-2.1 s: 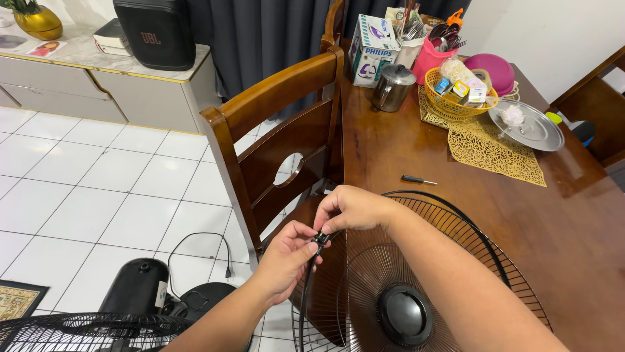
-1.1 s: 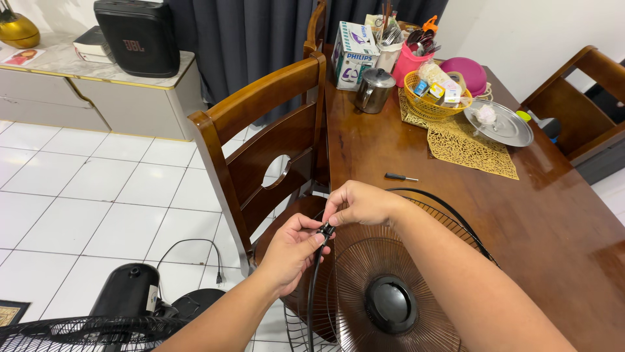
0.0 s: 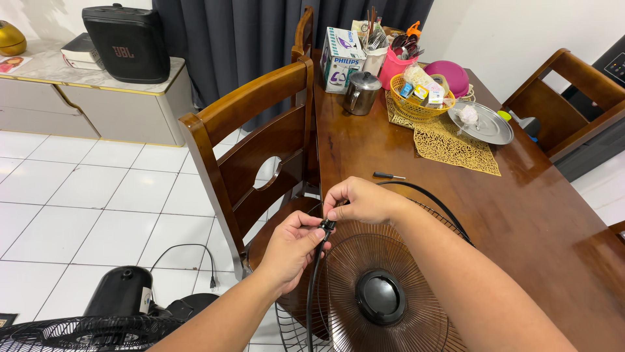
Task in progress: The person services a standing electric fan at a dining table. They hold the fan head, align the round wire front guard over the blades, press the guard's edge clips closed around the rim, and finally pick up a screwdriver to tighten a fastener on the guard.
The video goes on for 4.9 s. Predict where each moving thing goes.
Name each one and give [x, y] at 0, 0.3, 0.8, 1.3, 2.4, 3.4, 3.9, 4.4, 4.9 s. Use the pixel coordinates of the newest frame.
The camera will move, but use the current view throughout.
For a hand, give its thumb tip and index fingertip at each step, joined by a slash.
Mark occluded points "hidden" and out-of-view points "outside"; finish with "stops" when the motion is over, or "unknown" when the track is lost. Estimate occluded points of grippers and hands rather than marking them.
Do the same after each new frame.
left hand: [322, 230]/[320, 224] [325, 229]/[323, 224] [325, 229]/[323, 224] [326, 231]/[325, 226] [327, 230]/[326, 225] [331, 232]/[329, 226] stops

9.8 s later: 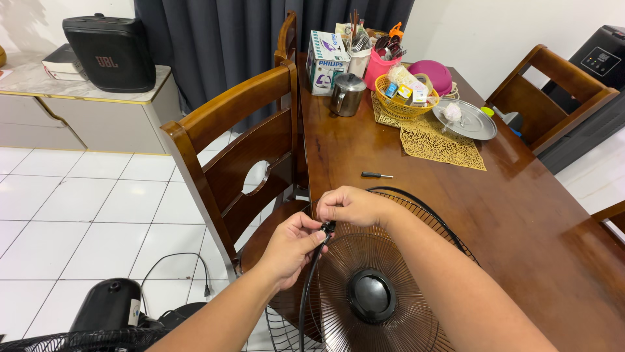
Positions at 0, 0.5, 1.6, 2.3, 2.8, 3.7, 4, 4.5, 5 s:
black plastic rim ring: [391, 286] [390, 286] [369, 286] [356, 296] [354, 299] [359, 289] stops
left hand: [321, 230]/[318, 225] [319, 228]/[315, 224] [287, 219]/[285, 214] [262, 226]/[265, 223] [262, 231]/[266, 230] [253, 233]/[258, 231] [254, 235]/[257, 232] [257, 228]/[260, 226] [256, 227]/[260, 226]
right hand: [321, 215]/[323, 220] [323, 220]/[324, 221] [403, 191]/[405, 185] [505, 309]/[475, 317] [473, 317]/[460, 320] [482, 306]/[480, 304] stops

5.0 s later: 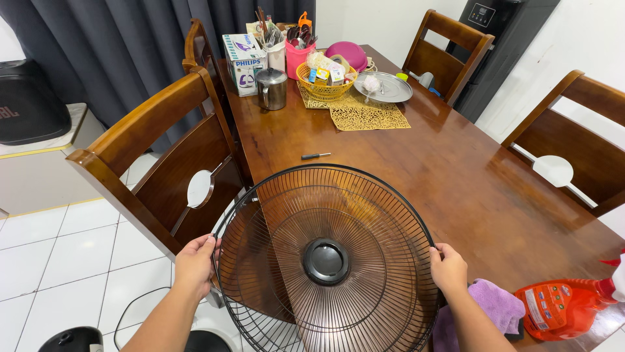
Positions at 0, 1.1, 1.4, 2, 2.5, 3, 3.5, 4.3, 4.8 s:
left hand: [211, 238]/[216, 236] [215, 230]/[219, 230] [214, 232]/[218, 232] [213, 238]/[217, 238] [224, 252]/[218, 246] [224, 259]/[217, 252] [225, 260]/[218, 254] [223, 262]/[214, 256] [224, 257]/[216, 250]
right hand: [432, 248]/[434, 247] [431, 247]/[433, 244] [431, 248]/[433, 246] [432, 251]/[433, 247] [433, 253]/[438, 250] [437, 257]/[438, 247] [440, 264]/[439, 249] [424, 304]/[434, 281] [431, 329]/[449, 300]

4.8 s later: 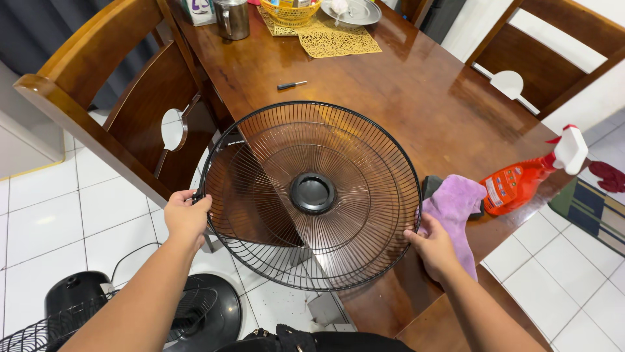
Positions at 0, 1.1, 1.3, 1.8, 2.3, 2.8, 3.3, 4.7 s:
round black wire fan guard: [312, 194] [315, 183] [313, 166] [333, 131] [312, 184] [315, 191] [315, 192] [351, 104]
black plastic rim ring: [311, 196] [312, 190] [308, 172] [340, 139] [309, 188] [318, 197] [316, 197] [349, 133]
left hand: [209, 197]/[199, 192] [216, 161]/[207, 155] [221, 112]/[212, 104] [301, 11]/outside [228, 124]/[220, 117] [221, 150]/[216, 147] [220, 151]/[215, 149] [213, 101]/[207, 97]
right hand: [406, 229]/[420, 205] [384, 255]/[392, 253] [365, 252]/[370, 253] [417, 178]/[442, 167] [411, 188]/[416, 185] [416, 168]/[417, 171] [411, 171]/[412, 171] [460, 158]/[462, 155]

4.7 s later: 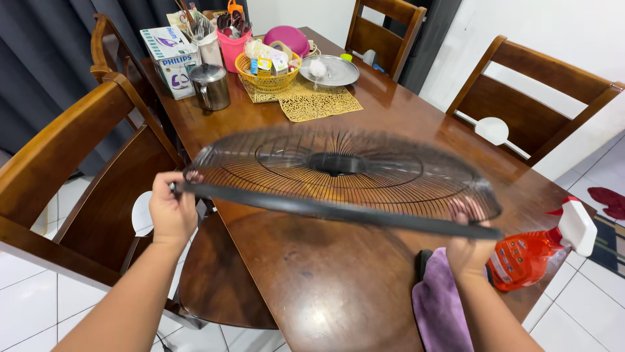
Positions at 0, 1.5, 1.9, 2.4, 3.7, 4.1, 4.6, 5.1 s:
round black wire fan guard: [338, 171] [333, 264] [331, 271] [325, 284] [323, 291] [324, 295] [330, 295] [324, 279]
black plastic rim ring: [338, 200] [329, 281] [326, 285] [318, 285] stops
left hand: [193, 180]/[186, 178] [223, 253]/[229, 245] [217, 253]/[223, 253] [209, 260]/[214, 261] [206, 264]/[214, 255] [208, 259]/[214, 262] [216, 257]/[223, 247] [212, 260]/[220, 249]
right hand: [460, 216]/[461, 212] [440, 277]/[437, 260] [406, 224]/[408, 221] [367, 204]/[370, 210] [371, 207]/[360, 204] [363, 204]/[355, 207] [365, 203]/[359, 208] [391, 231]/[397, 231]

